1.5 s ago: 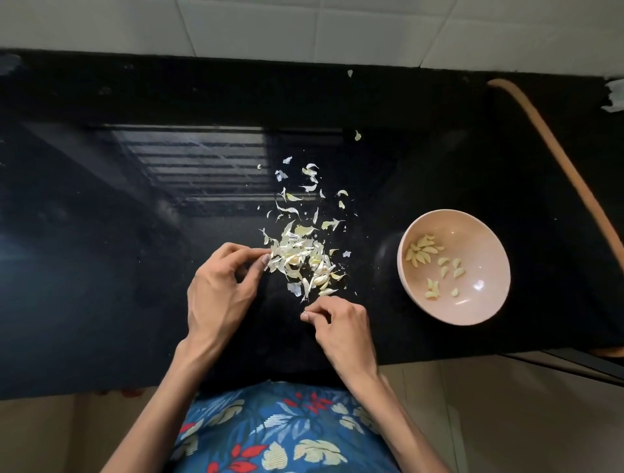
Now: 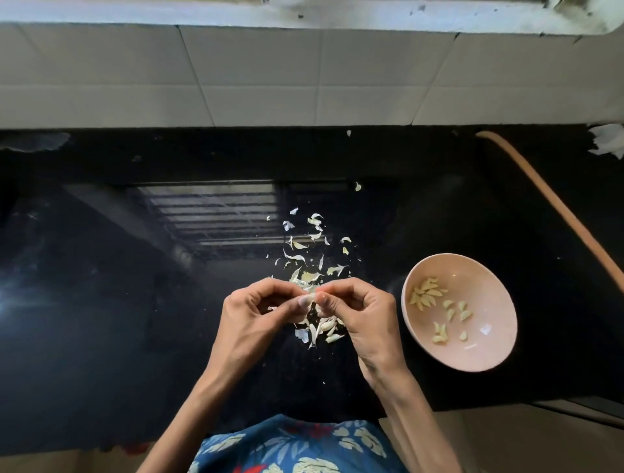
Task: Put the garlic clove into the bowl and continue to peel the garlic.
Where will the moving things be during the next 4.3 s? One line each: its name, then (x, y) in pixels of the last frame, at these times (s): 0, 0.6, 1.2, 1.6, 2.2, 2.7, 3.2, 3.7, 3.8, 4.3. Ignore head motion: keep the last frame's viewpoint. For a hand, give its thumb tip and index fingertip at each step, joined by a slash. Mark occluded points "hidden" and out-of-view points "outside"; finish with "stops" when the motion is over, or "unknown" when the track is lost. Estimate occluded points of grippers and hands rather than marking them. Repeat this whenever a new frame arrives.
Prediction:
small white garlic clove: (311, 297) (315, 283) (325, 279) (315, 280) (319, 289) (317, 297) (310, 303) (310, 305) stops
left hand: (309, 301)/(306, 297) (311, 282)/(312, 288) (318, 283)/(316, 274) (307, 281)/(306, 274) (312, 289)/(322, 289) (310, 295)/(320, 301) (308, 294)/(314, 312) (300, 298)/(302, 314) (303, 295)/(303, 313) (298, 295)/(302, 319)
right hand: (314, 296)/(317, 294) (321, 278)/(322, 284) (329, 272)/(327, 282) (321, 278)/(316, 281) (322, 286)/(321, 287) (324, 293)/(319, 293) (316, 297)/(316, 289) (320, 300)/(332, 281) (321, 301)/(331, 282) (316, 301)/(323, 278)

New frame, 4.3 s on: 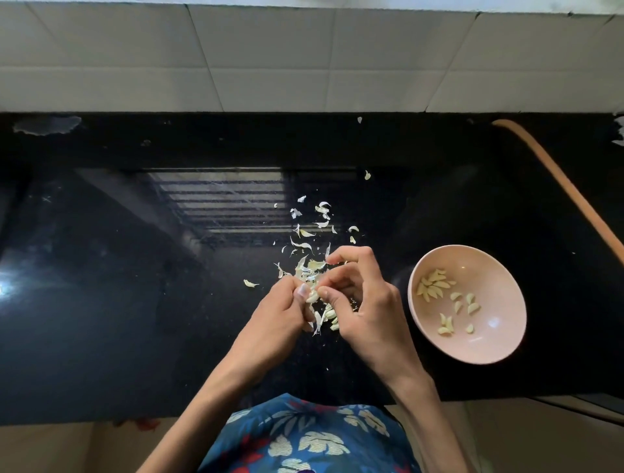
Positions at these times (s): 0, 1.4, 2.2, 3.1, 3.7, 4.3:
small white garlic clove: (313, 295) (332, 271) (323, 269) (317, 271) (313, 270) (319, 264)
left hand: (304, 282)/(307, 305) (306, 265)/(306, 264) (314, 272)/(321, 270) (307, 268)/(317, 270) (305, 269)/(311, 267) (312, 271)/(312, 262)
right hand: (322, 288)/(330, 264) (338, 271)/(337, 261) (329, 274)/(335, 268) (328, 275)/(332, 267) (337, 256)/(344, 246) (323, 271)/(324, 265)

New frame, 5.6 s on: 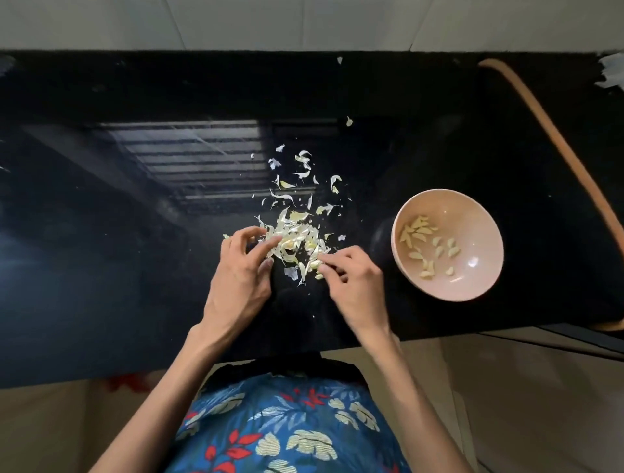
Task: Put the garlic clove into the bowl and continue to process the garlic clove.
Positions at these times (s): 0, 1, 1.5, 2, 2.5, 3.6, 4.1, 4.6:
yellowish unpeeled garlic clove: hidden (320, 252) (321, 258) (325, 264) (334, 253) (333, 272) stops
thin dry garlic stem: hidden (317, 267) (307, 260) (301, 279) (294, 273) (290, 282) (290, 296) (290, 296)
left hand: (266, 262)/(278, 238) (311, 252)/(313, 248) (312, 270)/(307, 260) (300, 281)/(300, 274) (293, 262)/(298, 266) (292, 275)/(290, 279) (282, 272)/(282, 271) (251, 182)/(320, 180)
right hand: (321, 267)/(318, 257) (321, 249)/(319, 250) (321, 261)/(320, 258) (323, 277)/(323, 259) (329, 259)/(334, 253) (341, 274)/(336, 262) (324, 273)/(316, 261) (339, 181)/(333, 152)

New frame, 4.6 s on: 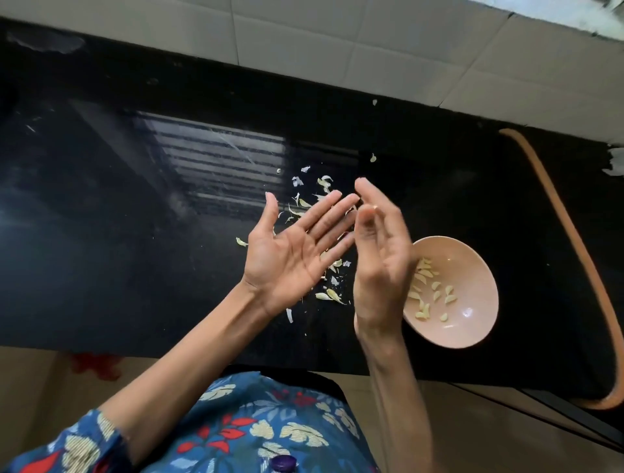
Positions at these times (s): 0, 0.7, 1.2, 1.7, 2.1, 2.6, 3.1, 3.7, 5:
slender pale garlic clove: hidden hidden hidden (317, 298) (306, 325) hidden hidden hidden (323, 248)
left hand: (277, 195)/(339, 206) (316, 225)/(336, 215) (324, 264)/(346, 266) (293, 273)/(308, 274) (299, 267)/(312, 265) (289, 257)/(303, 256) (294, 253)/(307, 252) (302, 260)/(314, 256) (319, 241)/(327, 257)
right hand: (361, 212)/(360, 185) (311, 244)/(316, 213) (317, 265)/(305, 252) (317, 301)/(320, 296) (308, 325)/(312, 325) (318, 322)/(305, 320) (327, 324)/(316, 319) (313, 311)/(314, 310) (327, 250)/(328, 250)

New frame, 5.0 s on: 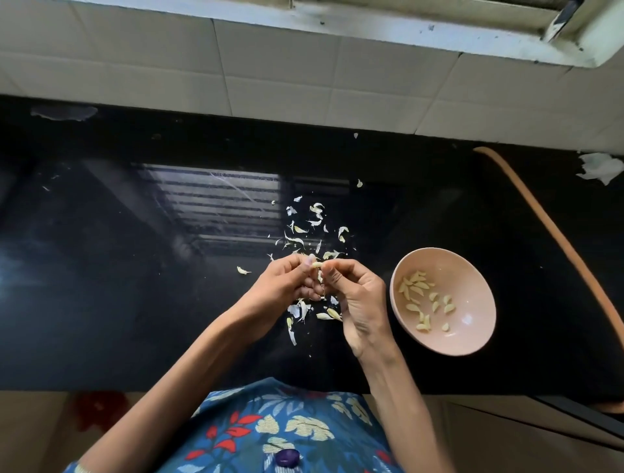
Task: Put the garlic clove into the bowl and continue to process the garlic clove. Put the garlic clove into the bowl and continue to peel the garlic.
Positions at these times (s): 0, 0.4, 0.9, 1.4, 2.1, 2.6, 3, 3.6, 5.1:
slender pale garlic clove: (317, 265) (313, 256) (321, 250) (321, 249) (320, 252) (323, 250) (325, 251) (331, 248) (323, 247)
left hand: (312, 260)/(321, 273) (305, 256)/(310, 268) (293, 259)/(305, 245) (307, 244)/(302, 249) (315, 253)/(315, 253) (321, 252)/(322, 252) (319, 255)/(322, 254) (317, 244)/(326, 247) (319, 249)/(322, 241)
right hand: (320, 266)/(321, 267) (316, 255)/(304, 258) (326, 245)/(322, 256) (325, 244)/(324, 255) (323, 245)/(315, 255) (336, 237)/(332, 252) (336, 239)/(335, 252) (344, 236)/(341, 246) (331, 250)/(332, 237)

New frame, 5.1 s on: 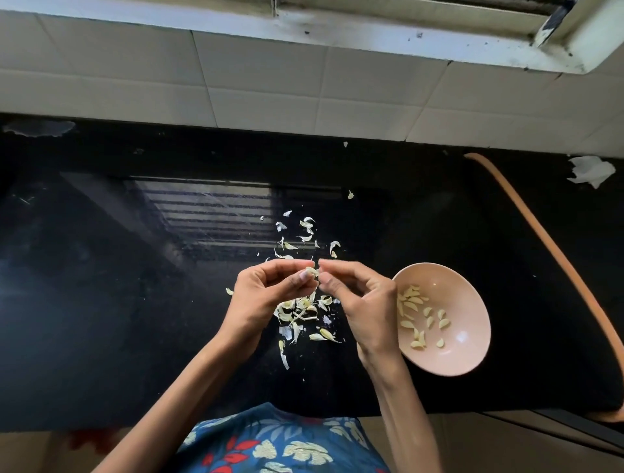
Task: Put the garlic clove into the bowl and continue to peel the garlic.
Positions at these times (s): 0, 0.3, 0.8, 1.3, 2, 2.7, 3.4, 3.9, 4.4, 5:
yellowish unpeeled garlic clove: (327, 335) (327, 335) (327, 335) (324, 333) (330, 361) (312, 356) (314, 356) (317, 328) (317, 340) (317, 363)
slender pale garlic clove: (313, 272) (331, 267) (424, 302) hidden hidden hidden hidden hidden hidden hidden
left hand: (308, 276)/(312, 266) (310, 280)/(308, 255) (290, 277)/(281, 276) (287, 301)/(278, 291) (299, 299)/(305, 299) (298, 296)/(305, 297) (297, 284)/(303, 285) (316, 333)/(321, 324) (315, 344)/(316, 336) (304, 347)/(309, 345)
right hand: (321, 275)/(322, 262) (336, 266)/(333, 264) (427, 299)/(432, 299) (323, 339)/(324, 329) (327, 360)/(327, 354) (324, 375)/(318, 372) (323, 354)/(317, 359) (322, 337)/(320, 330) (321, 351)/(321, 338) (326, 360)/(320, 356)

